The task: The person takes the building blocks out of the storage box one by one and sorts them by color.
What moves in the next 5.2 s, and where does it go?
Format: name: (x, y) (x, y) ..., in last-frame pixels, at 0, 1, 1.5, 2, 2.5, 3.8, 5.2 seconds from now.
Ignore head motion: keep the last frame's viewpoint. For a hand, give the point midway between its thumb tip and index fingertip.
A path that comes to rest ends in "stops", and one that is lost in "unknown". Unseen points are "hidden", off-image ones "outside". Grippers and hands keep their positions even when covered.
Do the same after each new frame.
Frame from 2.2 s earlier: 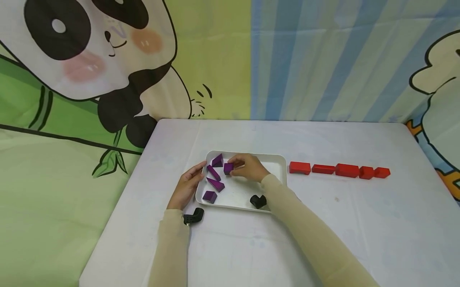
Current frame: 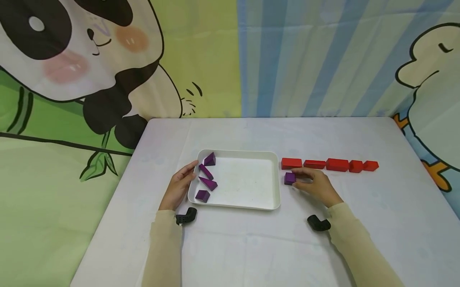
long tapered purple wedge block: (209, 183) (209, 183) (209, 183) (208, 183) (209, 182) (268, 172) (311, 180)
right hand: (291, 178) (249, 176) (221, 178) (208, 185) (209, 185) (273, 173) (318, 177)

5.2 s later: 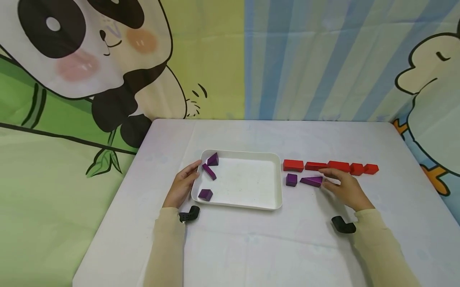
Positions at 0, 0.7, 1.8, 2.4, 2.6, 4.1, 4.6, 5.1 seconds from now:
short purple trapezoid block: (206, 195) (206, 195) (206, 195) (205, 194) (208, 191) (291, 164) (323, 171) (333, 181)
right hand: (319, 178) (264, 168) (210, 187) (205, 195) (207, 191) (290, 165) (324, 172) (333, 181)

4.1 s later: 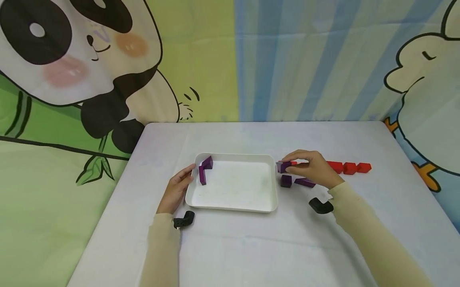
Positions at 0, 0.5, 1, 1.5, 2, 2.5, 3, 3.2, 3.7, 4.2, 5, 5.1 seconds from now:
short purple trapezoid block: (284, 167) (316, 173) (327, 182) stops
large purple wedge block: (208, 163) (208, 163) (208, 163) (208, 163) (208, 163) (208, 163) (208, 163) (208, 163) (208, 163) (207, 162) (223, 162) (226, 160)
right hand: (284, 167) (317, 173) (327, 181) (327, 182) (301, 165) (263, 151) (234, 152) (226, 154) (213, 160) (208, 160) (223, 159) (226, 157)

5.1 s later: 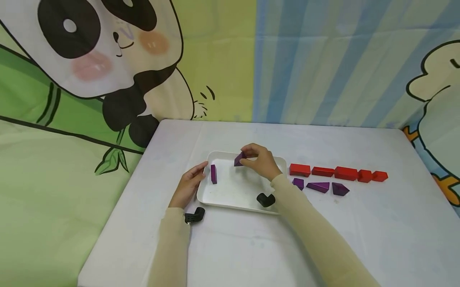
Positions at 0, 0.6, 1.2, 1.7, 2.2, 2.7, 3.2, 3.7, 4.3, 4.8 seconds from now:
large purple wedge block: (239, 159) (271, 156) (317, 165) (353, 175) (359, 186) stops
right hand: (239, 157) (273, 153) (321, 161) (358, 172) (363, 183) (366, 179) (341, 163) (302, 155) (258, 154) (231, 160)

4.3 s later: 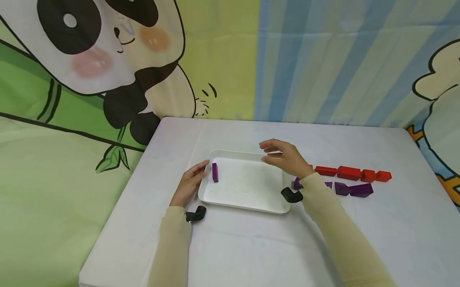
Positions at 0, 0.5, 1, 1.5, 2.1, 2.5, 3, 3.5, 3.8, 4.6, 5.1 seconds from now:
thin purple bar block: (215, 172) (215, 172) (215, 172) (215, 172) (219, 172) (231, 170) (253, 169) (287, 168) (306, 172) (366, 180) (382, 186)
right hand: (260, 153) (232, 159) (218, 164) (212, 169) (215, 173) (228, 171) (250, 168) (285, 168) (305, 172) (365, 180) (383, 186)

